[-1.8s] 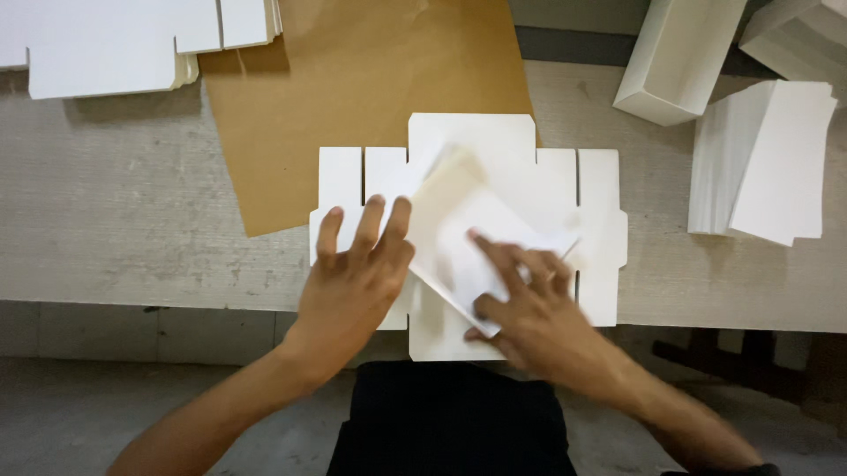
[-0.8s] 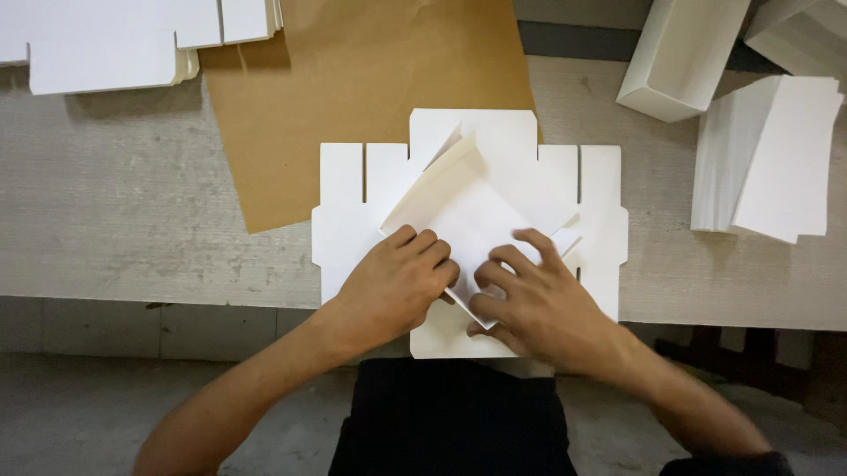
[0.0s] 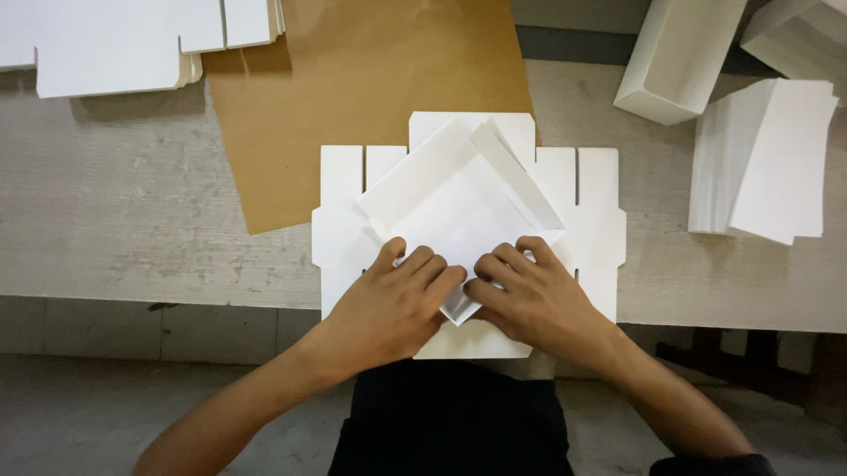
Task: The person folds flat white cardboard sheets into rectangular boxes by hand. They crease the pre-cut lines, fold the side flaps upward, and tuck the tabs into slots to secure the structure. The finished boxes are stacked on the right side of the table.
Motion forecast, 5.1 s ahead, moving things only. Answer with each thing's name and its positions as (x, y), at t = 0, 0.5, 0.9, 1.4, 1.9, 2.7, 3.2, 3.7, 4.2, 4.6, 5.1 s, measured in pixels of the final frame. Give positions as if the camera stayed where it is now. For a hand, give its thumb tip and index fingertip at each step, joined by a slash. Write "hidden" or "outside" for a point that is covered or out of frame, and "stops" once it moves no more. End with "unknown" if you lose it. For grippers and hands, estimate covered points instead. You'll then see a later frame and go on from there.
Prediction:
white cardboard box: (461, 218) (460, 219) (461, 217) (459, 217) (457, 213) (478, 212) (460, 245) (450, 270) (454, 269) stops
left hand: (444, 314)/(450, 284) (482, 338)/(467, 284) (471, 316)/(455, 291) (466, 316)/(455, 296) (473, 311)/(438, 308) (405, 261)/(425, 265) (422, 282)/(411, 283) (424, 291)/(395, 284) (416, 284)/(432, 279) (427, 345)/(435, 283) (407, 322)/(429, 273)
right hand: (471, 307)/(480, 294) (479, 300)/(486, 290) (480, 299)/(487, 287) (482, 302)/(487, 287) (522, 283)/(518, 253) (477, 292)/(479, 288) (475, 262)/(474, 212) (492, 297)/(514, 281) (501, 265)/(477, 253) (506, 259)/(480, 259) (536, 351)/(474, 262)

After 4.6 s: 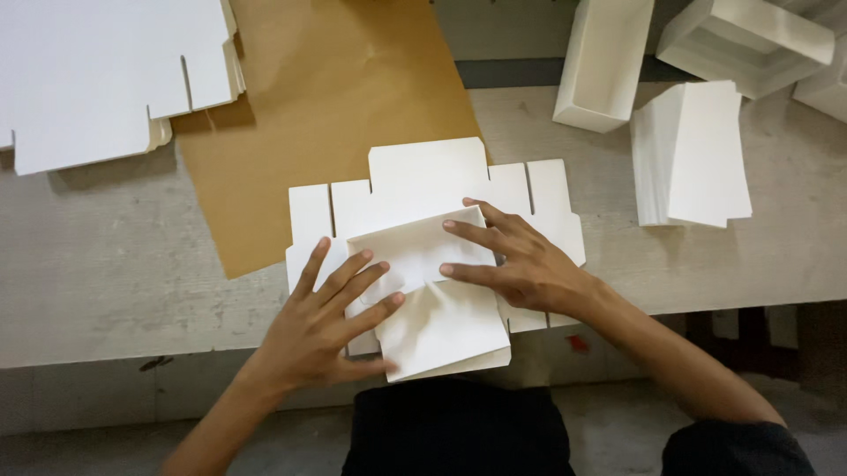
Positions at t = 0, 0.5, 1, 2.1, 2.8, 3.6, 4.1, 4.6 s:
white cardboard box: (426, 280) (425, 283) (422, 253) (420, 252) (430, 245) (433, 269) (412, 246) (427, 246)
left hand: (405, 364)/(404, 303) (384, 345)/(398, 294) (385, 298)/(382, 297) (400, 307)/(377, 285) (451, 306)/(442, 239) (460, 311)/(454, 238) (392, 290)/(385, 277) (404, 308)/(403, 277)
right hand: (472, 273)/(444, 276) (504, 355)/(437, 279) (474, 270)/(445, 251) (470, 263)/(474, 244) (468, 265)/(469, 244) (467, 263)/(467, 247) (466, 263)/(473, 246) (439, 278)/(436, 260)

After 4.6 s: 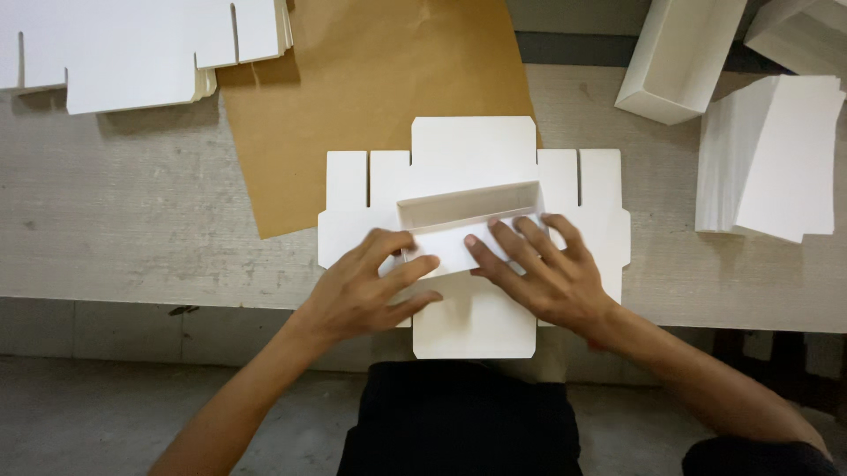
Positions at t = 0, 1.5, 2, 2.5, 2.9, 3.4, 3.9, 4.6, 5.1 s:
white cardboard box: (468, 227) (439, 231) (437, 225) (437, 224) (438, 220) (457, 254) (468, 225) (459, 223) (457, 226)
left hand: (437, 289)/(441, 257) (427, 263)/(419, 258) (434, 275)/(436, 261) (434, 282)/(437, 259) (433, 279)/(436, 259) (412, 309)/(416, 289) (444, 317)/(444, 278) (443, 287)/(425, 280) (411, 246)/(422, 232)
right hand: (476, 262)/(475, 243) (461, 297)/(485, 282) (470, 307)/(469, 277) (461, 305)/(469, 283) (460, 295)/(468, 282) (547, 272)/(511, 268) (476, 282)/(480, 274) (471, 266)/(468, 248) (467, 313)/(466, 230)

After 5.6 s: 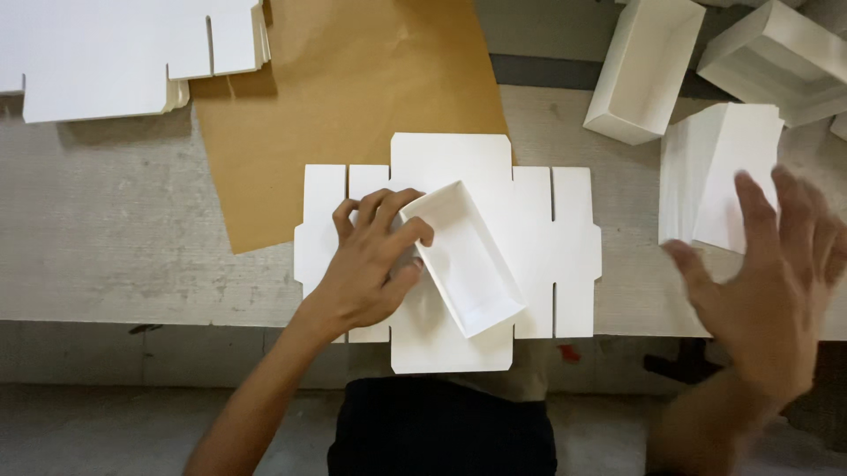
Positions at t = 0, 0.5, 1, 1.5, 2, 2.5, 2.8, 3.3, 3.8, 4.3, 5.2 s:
white cardboard box: (463, 259) (533, 276) (553, 278) (545, 262) (533, 253) (479, 253) (481, 255) (501, 164) (588, 48) (597, 45) (598, 51)
white cardboard box: (644, 70) (644, 70) (644, 70) (644, 70) (644, 70) (644, 70) (644, 70) (644, 70) (660, 53) (664, 57) (666, 54)
white rectangular insert card: (735, 172) (763, 199) (624, 272) (552, 266) (536, 254) (481, 256) (478, 257) (499, 179) hidden hidden hidden
left hand: (407, 269)/(423, 247) (518, 248)/(526, 229) (521, 228)/(544, 211) (512, 202)/(530, 189) (501, 199)/(516, 194) (443, 193)/(445, 182) (454, 194)/(449, 185) (430, 96)/(439, 92) (444, 137)/(441, 135) (442, 142)/(443, 135) (440, 143)/(444, 134)
right hand: (669, 241)/(743, 181) (742, 238)/(762, 250) (658, 367)/(641, 337) (578, 322)/(544, 302) (539, 320)/(520, 281) (452, 340)/(470, 285) (461, 331)/(486, 318) (510, 260)/(507, 247) (542, 124)/(577, 113) (546, 106)/(597, 71) (640, 141)/(632, 63)

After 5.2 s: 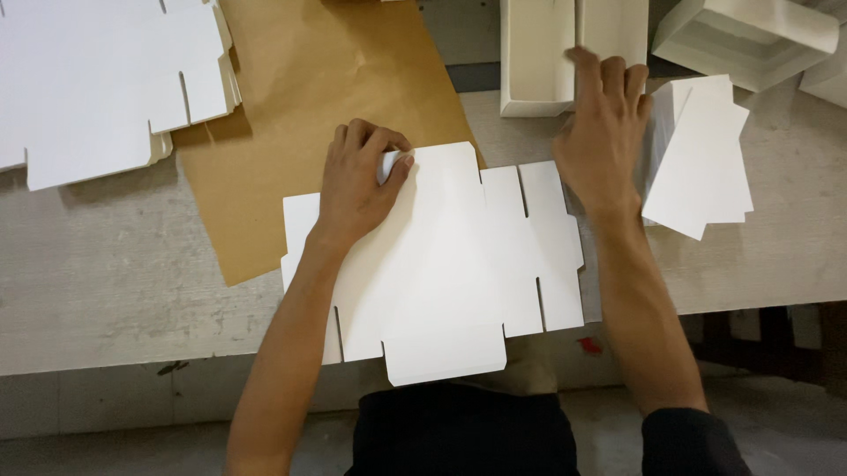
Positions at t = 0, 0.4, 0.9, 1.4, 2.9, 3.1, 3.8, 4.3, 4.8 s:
white cardboard box: (539, 50) (541, 49) (543, 40) (542, 37) stops
white cardboard box: (613, 42) (612, 43) (612, 32) (612, 27) stops
left hand: (404, 158)/(406, 149) (405, 157)/(405, 148) (403, 152)/(405, 148) (405, 150)/(399, 145) (399, 138)/(392, 139) (401, 142)/(396, 142) (394, 149)/(393, 134) (402, 162)/(402, 144) (410, 182)/(405, 155)
right hand: (596, 129)/(572, 58) (535, 121)/(557, 107) (544, 106)/(564, 101) (537, 106)/(564, 103) (553, 111)/(563, 104) (552, 107)/(564, 103) (549, 104)/(562, 103) stops

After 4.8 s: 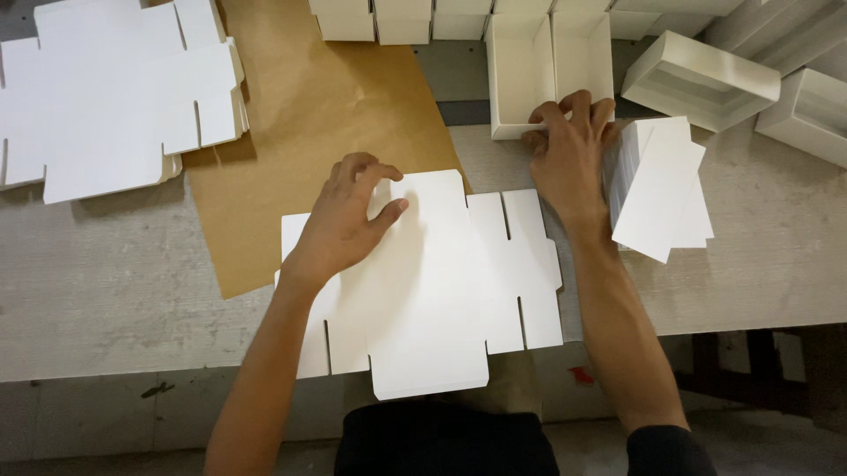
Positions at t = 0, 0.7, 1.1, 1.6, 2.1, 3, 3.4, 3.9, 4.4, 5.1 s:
flat white die-cut box blank: (420, 279) (421, 278) (423, 278) (418, 277) (417, 280) (424, 278) (423, 279) (421, 271) (419, 255) (420, 253)
left hand: (399, 205)/(396, 181) (419, 400)/(433, 336) (421, 392)/(430, 358) (419, 364)/(412, 361) (424, 368)/(412, 359) (364, 345)/(395, 320) (353, 361)/(390, 330) (391, 316)/(381, 296) (388, 293)/(384, 279) (392, 297)/(393, 273)
right hand: (528, 133)/(538, 133) (522, 142)/(541, 106) (493, 149)/(508, 115) (487, 251)/(474, 195) (482, 339)/(442, 310) (498, 326)/(444, 288) (491, 340)/(451, 304) (447, 308)/(452, 306) (435, 290)/(447, 239) (397, 314)/(401, 254)

